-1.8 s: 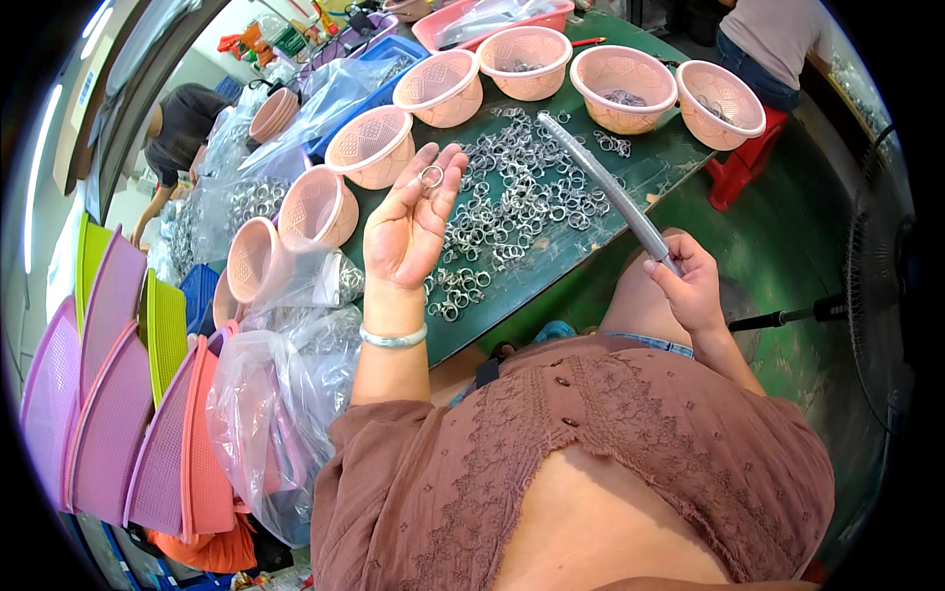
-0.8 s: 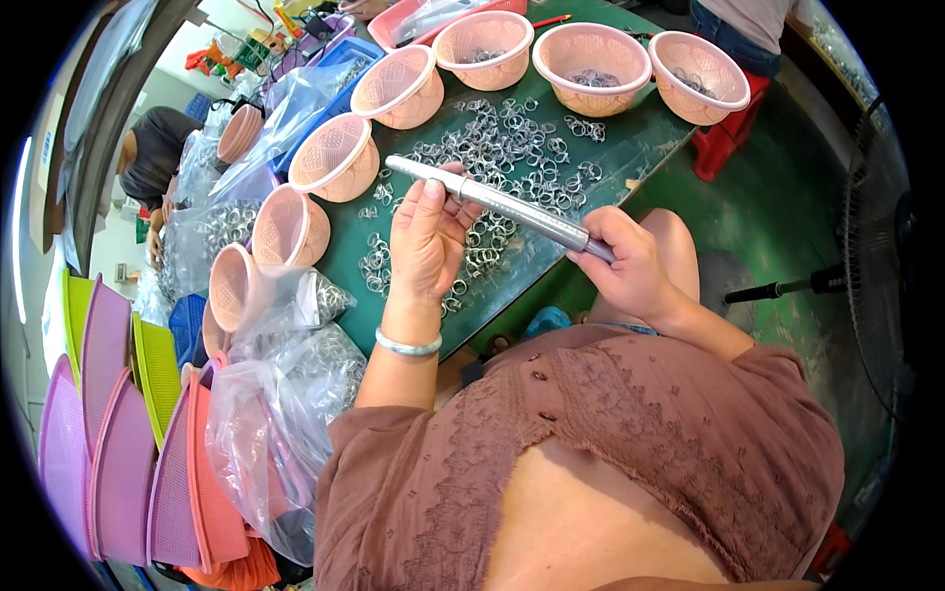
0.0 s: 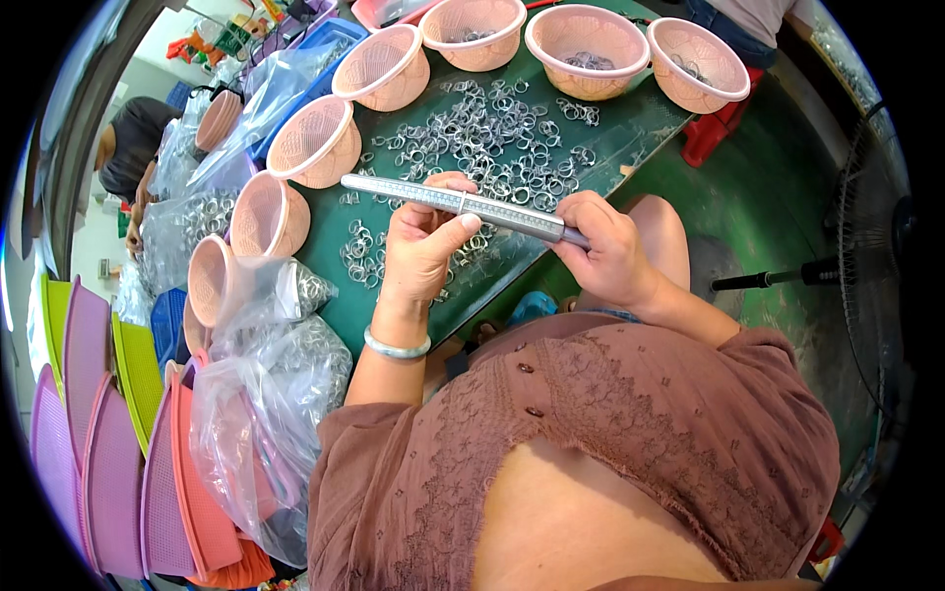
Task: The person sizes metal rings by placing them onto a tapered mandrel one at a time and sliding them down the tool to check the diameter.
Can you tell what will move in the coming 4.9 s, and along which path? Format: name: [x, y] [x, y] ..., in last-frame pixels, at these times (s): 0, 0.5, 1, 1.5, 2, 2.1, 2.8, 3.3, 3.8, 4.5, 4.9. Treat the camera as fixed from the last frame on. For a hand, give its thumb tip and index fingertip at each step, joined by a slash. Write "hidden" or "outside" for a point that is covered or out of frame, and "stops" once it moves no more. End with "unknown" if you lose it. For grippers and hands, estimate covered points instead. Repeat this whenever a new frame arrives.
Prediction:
tapered metal ring mandrel: [468, 205] [536, 180] [597, 159] [571, 149] [580, 153] [576, 156] [509, 156] [497, 165] [489, 174] [489, 184] [484, 183]
silver metal ring: [461, 204] [435, 122] hidden hidden hidden hidden hidden hidden hidden hidden hidden
silver metal ring: hidden hidden hidden hidden [499, 93] [488, 92] [499, 152] [495, 165] [492, 176] [492, 185] [493, 184]
left hand: [475, 221]/[471, 188] [424, 115]/[434, 114] [436, 11]/[438, 20] [483, 111]/[487, 95] [494, 96]/[489, 99] [481, 87]/[479, 90] [489, 162]/[497, 126] [491, 177]/[482, 127] [490, 190]/[462, 125] [494, 206]/[496, 166] [494, 208]/[491, 166]
right hand: [558, 240]/[567, 223] [593, 238]/[605, 226] [632, 239]/[641, 232] [604, 224]/[613, 223] [617, 225]/[630, 225] [614, 224]/[626, 223] [581, 218]/[594, 204] [578, 224]/[588, 208] [577, 226]/[587, 214] [572, 236]/[585, 221] [570, 236]/[583, 222]

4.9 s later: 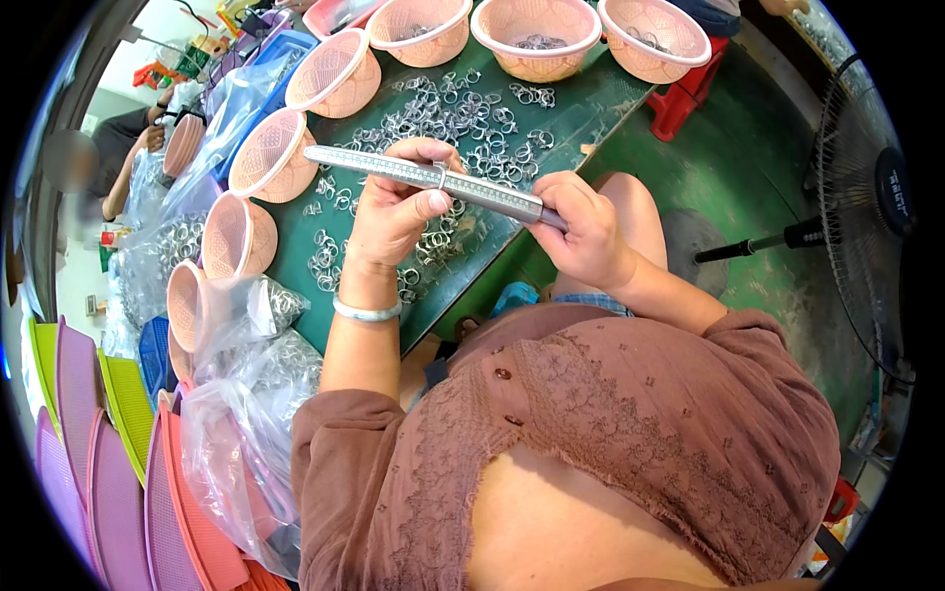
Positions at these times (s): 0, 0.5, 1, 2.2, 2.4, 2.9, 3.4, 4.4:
tapered metal ring mandrel: [439, 179] [453, 168] [558, 133] [541, 146] [533, 161] [494, 184] [470, 191] [514, 151]
silver metal ring: [443, 179] [435, 159] [385, 20] hidden hidden hidden hidden hidden
silver metal ring: hidden hidden hidden hidden [424, 154] [445, 167] [467, 191] hidden
left hand: [446, 203]/[441, 161] [425, 161]/[421, 136] [369, 4]/[381, 14] [432, 177]/[425, 164] [420, 156]/[421, 155] [450, 181]/[428, 131] [469, 207]/[454, 148] [405, 172]/[406, 164]
right hand: [533, 223]/[545, 207] [538, 220]/[549, 205] [600, 213]/[611, 211] [591, 215]/[600, 208] [588, 225]/[598, 217] [565, 233]/[576, 221] [560, 231]/[568, 219] [571, 215]/[582, 206]

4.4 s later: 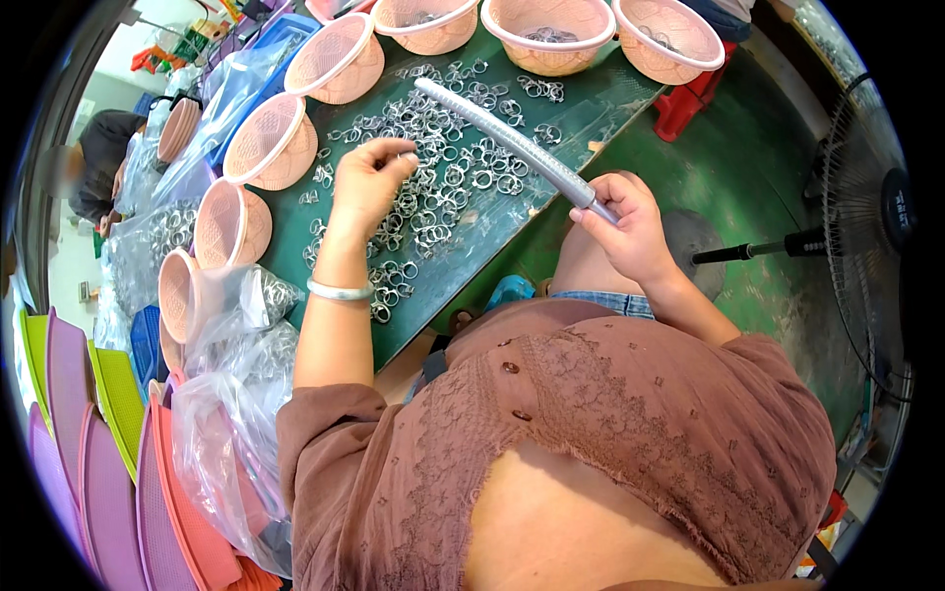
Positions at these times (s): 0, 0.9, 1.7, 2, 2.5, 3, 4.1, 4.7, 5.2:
tapered metal ring mandrel: [521, 145] [489, 176] [474, 178] [491, 170] [587, 105] [636, 94] [593, 120] [551, 138] [533, 139]
silver metal ring: hidden [438, 155] [488, 182] [505, 175] [598, 98] hidden hidden hidden hidden
left hand: [407, 162]/[407, 154] [433, 153]/[447, 142] [489, 200]/[497, 167] [505, 188]/[512, 158] [597, 103]/[600, 98] [607, 24]/[606, 35] [429, 92]/[432, 83] [398, 181]/[401, 153] [410, 132]/[415, 114]
right hand: [577, 213]/[588, 205] [558, 227]/[570, 214] [563, 226]/[574, 209] [577, 223]/[588, 208] [630, 198]/[643, 189] [669, 185]/[675, 177] [638, 208]/[641, 199] [603, 218]/[613, 215] [589, 214]/[601, 210]

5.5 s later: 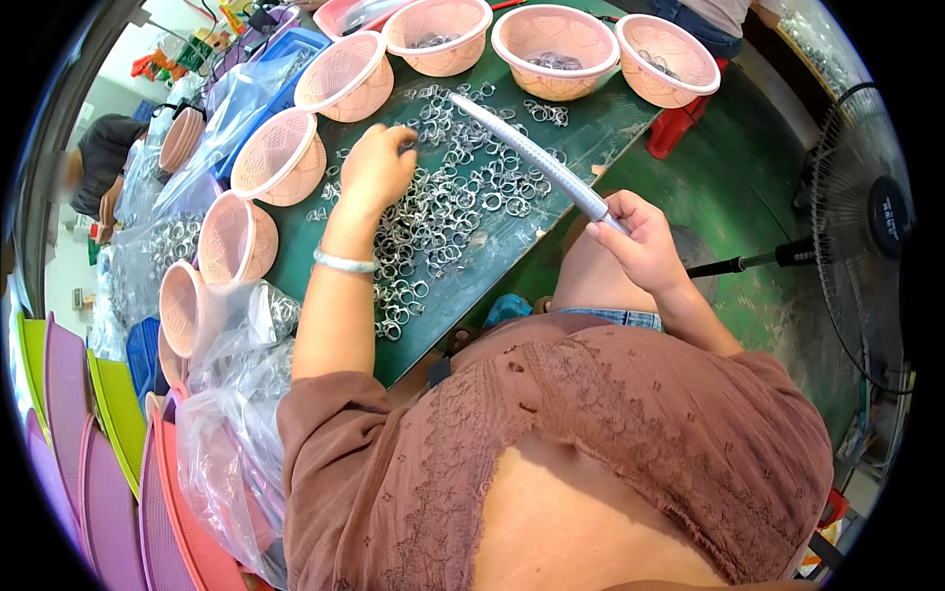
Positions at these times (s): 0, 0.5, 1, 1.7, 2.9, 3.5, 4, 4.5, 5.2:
tapered metal ring mandrel: [543, 160] [543, 159] [532, 162] [528, 167] [518, 170] [501, 188] [481, 201] [481, 205] [441, 224]
silver metal ring: hidden hidden hidden hidden hidden hidden [376, 165] [392, 176] [440, 225]
left hand: [413, 157]/[414, 141] [381, 150]/[385, 144] [393, 156]/[391, 143] [368, 174]/[369, 174] [391, 164]/[381, 161] [390, 165]/[386, 165] [368, 151]/[383, 151] [393, 183]/[404, 173] [440, 239]/[441, 207]
right hand: [592, 230]/[603, 226] [590, 226]/[603, 224] [583, 225]/[594, 224] [579, 229]/[591, 228] [569, 231]/[578, 225] [558, 244]/[574, 238] [553, 249]/[568, 238] [550, 253]/[564, 240] [537, 255]/[543, 235]

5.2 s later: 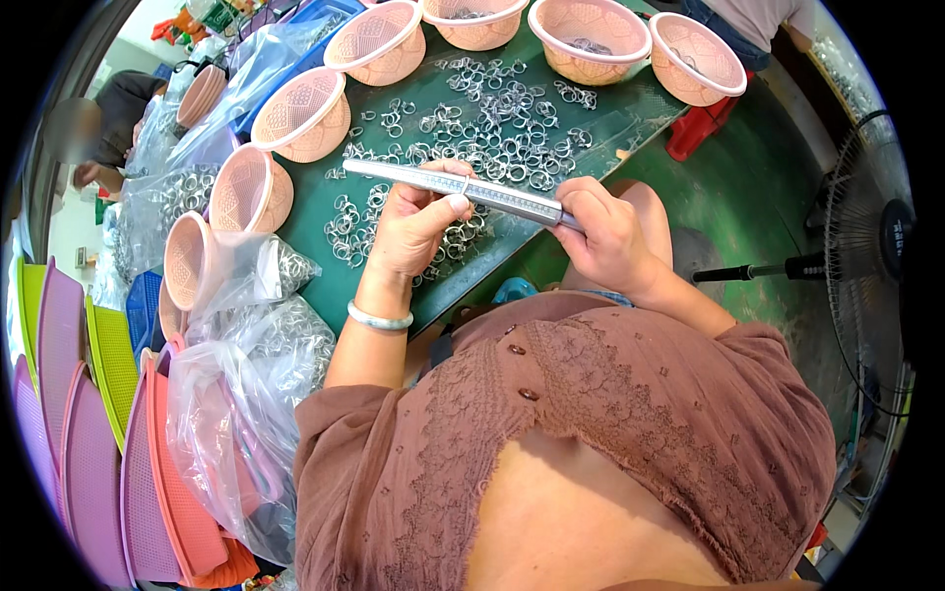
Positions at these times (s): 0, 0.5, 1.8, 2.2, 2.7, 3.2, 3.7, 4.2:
tapered metal ring mandrel: [465, 188] [461, 197] [573, 133] [569, 140] [543, 167] [506, 158] [487, 176] [482, 181]
silver metal ring: hidden hidden hidden hidden [431, 121] [482, 148] [486, 173] [481, 180]
left hand: [464, 201]/[467, 170] [456, 202]/[456, 177] [420, 174]/[425, 163] [490, 173]/[484, 170] [424, 118]/[438, 123] [482, 160]/[492, 135] [486, 188]/[487, 155] [481, 194]/[481, 159]
right hand: [558, 229]/[566, 208] [546, 239]/[556, 223] [624, 201]/[632, 201] [617, 208]/[627, 209] [606, 223]/[621, 217] [580, 217]/[594, 203] [574, 226]/[586, 208] [569, 231]/[581, 213]

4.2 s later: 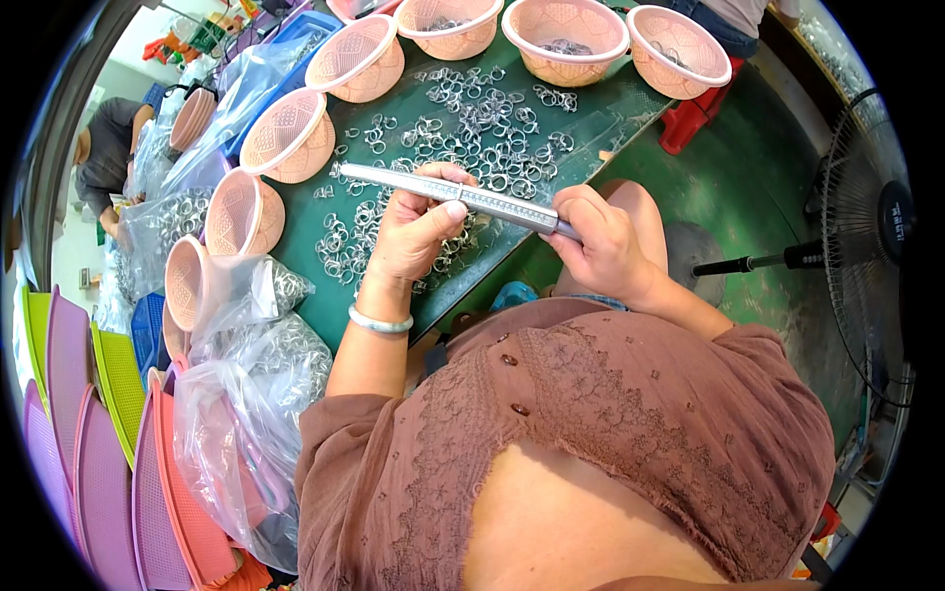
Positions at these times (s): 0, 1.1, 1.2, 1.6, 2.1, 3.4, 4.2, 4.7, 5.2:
tapered metal ring mandrel: [462, 194] [585, 148] [587, 148] [556, 141] [583, 144] [530, 164] [486, 164] [474, 175] [456, 175]
silver metal ring: hidden hidden hidden hidden hidden hidden hidden [360, 146] [428, 168]
left hand: [460, 207]/[458, 172] outside outside [471, 141]/[474, 131] [430, 108]/[422, 109] [418, 251]/[393, 210] [385, 160]/[380, 161] [347, 130]/[359, 129] [412, 168]/[431, 151]
right hand: [552, 238]/[563, 219] [630, 226]/[640, 223] [632, 227]/[642, 224] [604, 213]/[612, 209] [621, 218]/[628, 214] [580, 230]/[587, 219] [545, 222]/[555, 211] [548, 223]/[561, 211] [536, 225]/[545, 209]

